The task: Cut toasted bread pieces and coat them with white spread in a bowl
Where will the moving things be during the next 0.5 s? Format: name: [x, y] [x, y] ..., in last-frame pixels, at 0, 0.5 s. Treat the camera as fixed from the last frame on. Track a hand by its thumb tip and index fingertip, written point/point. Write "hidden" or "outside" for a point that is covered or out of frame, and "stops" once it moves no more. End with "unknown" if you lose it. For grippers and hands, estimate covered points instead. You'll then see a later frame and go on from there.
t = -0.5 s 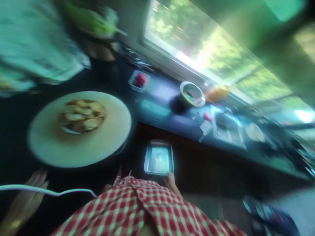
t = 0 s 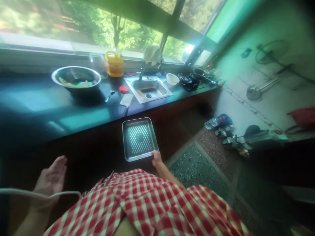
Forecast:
rectangular stainless steel tray: [140, 139] [160, 109]
right hand: [150, 151]/[153, 150] [168, 120]/[170, 119]

